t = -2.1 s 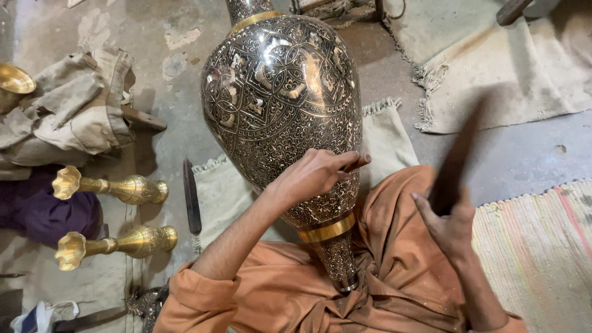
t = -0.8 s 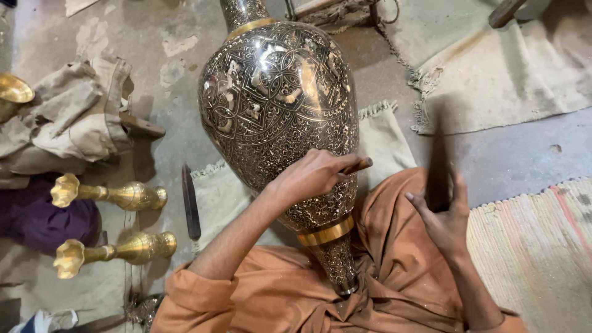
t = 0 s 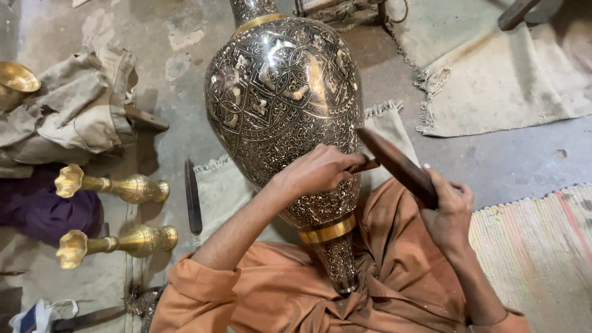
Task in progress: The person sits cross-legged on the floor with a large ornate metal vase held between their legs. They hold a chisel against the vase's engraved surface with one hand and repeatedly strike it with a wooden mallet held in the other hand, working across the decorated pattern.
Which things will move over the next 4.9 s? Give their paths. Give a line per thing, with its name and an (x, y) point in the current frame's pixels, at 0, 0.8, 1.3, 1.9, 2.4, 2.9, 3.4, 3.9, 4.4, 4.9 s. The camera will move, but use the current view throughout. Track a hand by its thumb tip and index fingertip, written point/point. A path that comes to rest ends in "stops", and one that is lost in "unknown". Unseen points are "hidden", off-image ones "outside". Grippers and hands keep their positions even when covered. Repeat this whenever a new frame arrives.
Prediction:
flat wooden mallet stick: (398, 166) (421, 168) (408, 170) (403, 172) (404, 169) (406, 174) (420, 162) (401, 136) (385, 136) (419, 104)
small engraving chisel: (359, 167) (356, 162) (354, 164) (355, 163) (356, 164) (356, 166) (326, 159) (326, 163) (326, 160) (328, 157)
left hand: (345, 174)/(370, 160) (347, 167)/(374, 154) (341, 170)/(372, 153) (345, 171)/(366, 155) (346, 174)/(371, 156) (337, 169)/(369, 159) (335, 167)/(331, 147) (332, 164)/(331, 156) (335, 164)/(331, 150) (334, 163)/(331, 145)
right hand: (412, 195)/(423, 173) (414, 201)/(439, 171) (414, 201)/(433, 172) (414, 198)/(425, 166) (413, 198)/(425, 170) (427, 202)/(436, 171) (453, 196)/(458, 163) (471, 152)/(461, 123) (432, 147)/(425, 120) (435, 145)/(472, 101)

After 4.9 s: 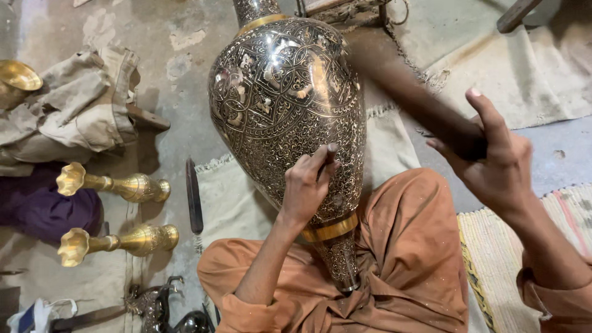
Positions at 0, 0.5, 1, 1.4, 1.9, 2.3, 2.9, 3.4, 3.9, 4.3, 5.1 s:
flat wooden mallet stick: (421, 104) (371, 144) (463, 76) (376, 137) (420, 100) (406, 138) (431, 104) (443, 97) (385, 140) (419, 113) (427, 172)
right hand: (436, 145)/(473, 101) (436, 151)/(420, 129) (427, 145)/(450, 122) (434, 155)/(425, 129) (426, 146)/(454, 104) (421, 160)/(424, 125) (425, 151)/(450, 113) (425, 146)/(451, 114) (432, 158)/(430, 129) (426, 154)/(454, 113) (416, 217)/(431, 199)

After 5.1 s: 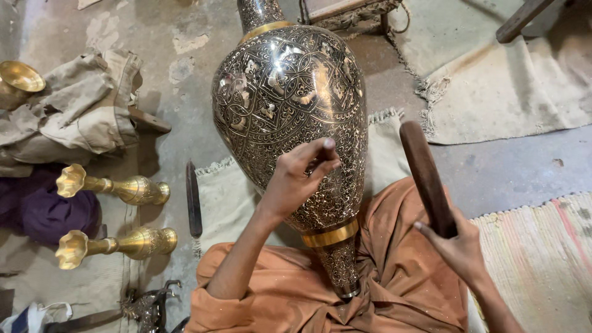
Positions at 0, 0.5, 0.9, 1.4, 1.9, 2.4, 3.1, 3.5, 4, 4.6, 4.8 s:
flat wooden mallet stick: (427, 179) (433, 188) (424, 185) (415, 182) (427, 166) (423, 184) (446, 168) (466, 173) (419, 185) (437, 171) (440, 164)
small engraving chisel: (322, 155) (353, 159) (362, 172) (360, 163) (362, 163) (364, 163) (366, 166) (367, 167) (368, 167) (342, 145) (342, 148)
left hand: (337, 163)/(335, 146) (350, 173)/(360, 150) (352, 174)/(377, 163) (347, 170)/(364, 158) (346, 170)/(371, 155) (353, 172)/(371, 159) (352, 176)/(378, 161) (352, 172)/(376, 162) (356, 175)/(387, 162) (346, 160)/(354, 131) (350, 161)/(353, 132)
right hand: (416, 224)/(430, 205) (416, 234)/(447, 196) (422, 226)/(447, 186) (418, 208)/(430, 175) (415, 203)/(456, 167) (418, 207)/(439, 170) (422, 206)/(462, 172) (421, 215)/(459, 181) (422, 214)/(452, 180) (422, 221)/(432, 214) (425, 214)/(437, 203)

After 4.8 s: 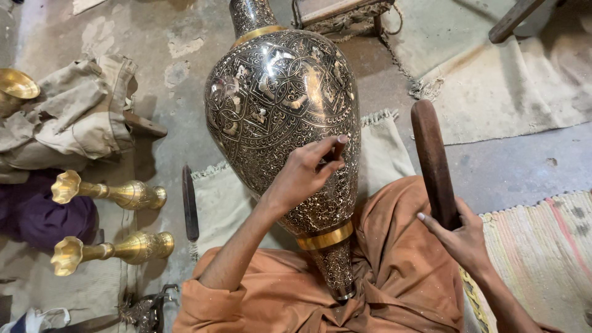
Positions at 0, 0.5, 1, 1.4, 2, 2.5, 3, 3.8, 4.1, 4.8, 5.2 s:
flat wooden mallet stick: (435, 165) (411, 182) (436, 160) (446, 159) (424, 170) (498, 159) (405, 171) (423, 174) (404, 168) (484, 157) (404, 167)
small engraving chisel: (337, 151) (363, 166) (362, 161) stops
left hand: (345, 163)/(347, 135) (355, 174)/(379, 158) (351, 172)/(370, 154) (349, 172)/(373, 155) (351, 171)/(374, 157) (352, 171)/(380, 154) (349, 170)/(367, 158) (353, 169)/(373, 159) (349, 171)/(369, 161) (354, 171)/(372, 161) (356, 173)/(357, 159)
right hand: (421, 215)/(432, 204) (407, 223)/(420, 206) (419, 199)/(465, 167) (416, 198)/(448, 173) (407, 199)/(435, 167) (429, 186)/(458, 178) (413, 199)/(434, 174) (411, 197)/(430, 171) (416, 199)/(429, 169) (430, 185)/(457, 173) (417, 198)/(430, 169)

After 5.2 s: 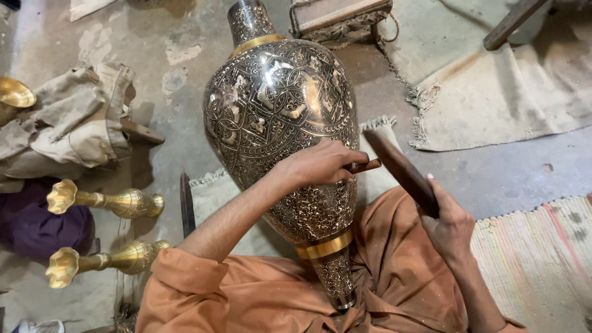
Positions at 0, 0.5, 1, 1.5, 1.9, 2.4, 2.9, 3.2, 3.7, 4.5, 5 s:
flat wooden mallet stick: (402, 173) (408, 175) (430, 170) (488, 157) (401, 169) (466, 161) (435, 166) (425, 180) (419, 186) (414, 165) (393, 149)
small engraving chisel: (363, 166) (364, 166) (365, 167) (364, 166) (364, 164) (366, 163) (366, 163) (310, 122) (320, 147) (316, 171) (318, 176)
left hand: (355, 179)/(356, 166) (354, 179)/(370, 163) (351, 177)/(375, 161) (350, 170)/(378, 160) (353, 176)/(358, 164) (350, 172)/(363, 164) (351, 166)/(368, 161) (321, 126)/(322, 117) (329, 163)/(328, 139) (330, 165)/(326, 155) (330, 168)/(325, 165)
right hand: (415, 204)/(429, 175) (410, 204)/(434, 179) (411, 204)/(446, 178) (428, 188)/(452, 186) (410, 202)/(426, 174) (410, 194)/(431, 181) (413, 200)/(438, 177) (410, 217)/(424, 200) (404, 225)/(416, 218) (463, 201)/(467, 162) (468, 171)/(478, 142)

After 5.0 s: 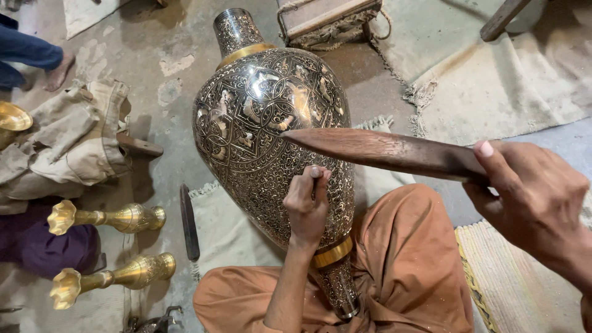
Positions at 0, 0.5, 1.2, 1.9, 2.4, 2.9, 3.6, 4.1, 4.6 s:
flat wooden mallet stick: (388, 154) (363, 166) (366, 160) (363, 164) (393, 131) (368, 147) (400, 122) (364, 152) (408, 142)
small engraving chisel: (315, 182) (314, 188) (318, 183) (317, 185) (319, 177) (320, 173) (324, 168) (323, 172) (306, 161)
left hand: (327, 173)/(322, 171) (323, 176)/(318, 173) (328, 176)/(322, 171) (326, 174)/(323, 166) (328, 176)/(326, 164) (330, 173)/(325, 161) (327, 175)/(328, 159) (328, 172)/(330, 165) (322, 164)/(318, 148)
right hand: (468, 172)/(476, 144) (443, 172)/(413, 158) (436, 168)/(414, 145) (436, 170)/(418, 145) (436, 162)/(452, 121) (432, 159)/(430, 129) (443, 151)/(462, 110) (431, 167)/(404, 143) (451, 182)/(459, 138)

